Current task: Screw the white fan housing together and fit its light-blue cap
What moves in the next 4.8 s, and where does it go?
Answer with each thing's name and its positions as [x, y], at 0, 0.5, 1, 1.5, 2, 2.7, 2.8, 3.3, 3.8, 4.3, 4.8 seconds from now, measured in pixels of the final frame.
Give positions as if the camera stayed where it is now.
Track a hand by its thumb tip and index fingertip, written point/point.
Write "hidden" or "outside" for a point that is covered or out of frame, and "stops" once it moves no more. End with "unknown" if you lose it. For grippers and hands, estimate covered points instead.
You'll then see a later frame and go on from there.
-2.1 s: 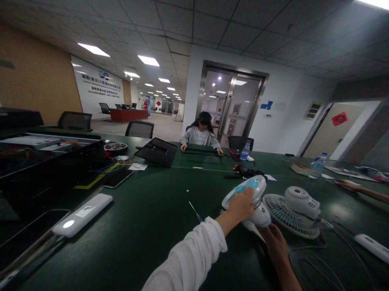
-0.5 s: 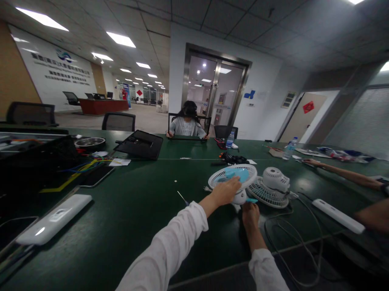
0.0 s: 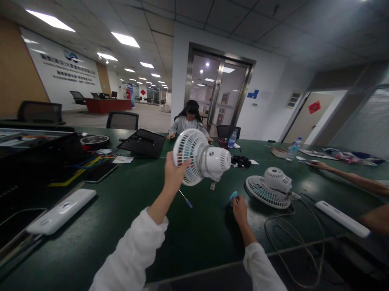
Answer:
white fan head: [201, 159] [143, 222] [139, 217] [143, 214] [143, 214] [142, 213] [143, 215] [141, 215] stops
light-blue round cap: [233, 196] [219, 201] [219, 200] [199, 190] [183, 186] stops
small screwdriver: [186, 200] [186, 200] [186, 200] [186, 200] [186, 200] [186, 200] [186, 200] [179, 200] [167, 204] stops
tiny screw: hidden hidden hidden hidden [212, 196] hidden hidden hidden [196, 196] [151, 190] hidden
left hand: [190, 159]/[181, 154] [122, 213]/[121, 209] [128, 193]/[127, 183] [158, 190]/[157, 179] [154, 195]/[152, 183] [154, 194]/[152, 183] [154, 197]/[152, 181] [150, 202]/[148, 183] [146, 201]/[148, 183] stops
right hand: [232, 196]/[234, 194] [226, 200]/[227, 199] [234, 211]/[230, 206] [207, 202]/[211, 194] [236, 191]/[238, 192] [196, 192]/[198, 188] [197, 194]/[199, 191] [194, 199]/[188, 201] [195, 193]/[194, 192] [151, 191]/[146, 195] [148, 193]/[147, 200]

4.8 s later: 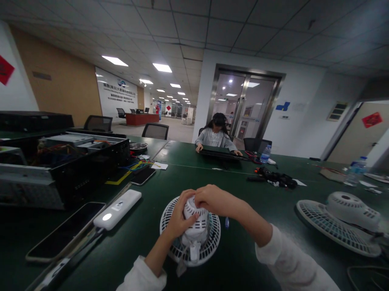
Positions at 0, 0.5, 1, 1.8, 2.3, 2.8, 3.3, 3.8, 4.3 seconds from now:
small screwdriver: [227, 221] [227, 221] [227, 221] [225, 183] [204, 181] stops
right hand: [200, 204]/[200, 211] [199, 206]/[198, 210] [233, 199]/[225, 196] [228, 183]/[233, 171] [206, 180]/[206, 166] [204, 180]/[203, 166] [204, 177]/[202, 171] [205, 175]/[201, 170] [206, 178]/[200, 168]

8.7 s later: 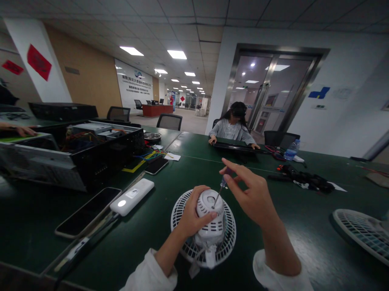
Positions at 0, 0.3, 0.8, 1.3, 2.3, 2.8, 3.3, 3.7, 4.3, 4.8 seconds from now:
right hand: [225, 176]/[219, 161] [226, 177]/[218, 162] [223, 178]/[219, 164] [224, 177]/[219, 160] [223, 178]/[219, 165] [224, 176]/[220, 165] [225, 176]/[222, 163] [226, 177]/[219, 163] [224, 181]/[220, 167] [224, 179]/[225, 175]

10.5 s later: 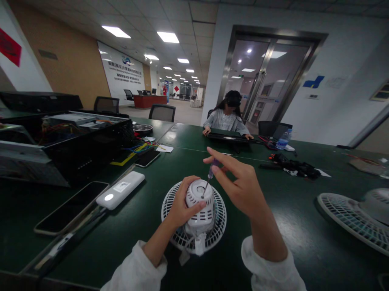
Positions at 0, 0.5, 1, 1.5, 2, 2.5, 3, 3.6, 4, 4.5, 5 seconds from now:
right hand: [212, 167]/[205, 150] [210, 168]/[206, 151] [210, 167]/[205, 155] [214, 168]/[205, 159] [211, 168]/[205, 154] [211, 169]/[208, 156] [210, 168]/[208, 155] [216, 168]/[208, 151] [213, 168]/[208, 150] [213, 169]/[205, 155] [208, 168]/[207, 160]

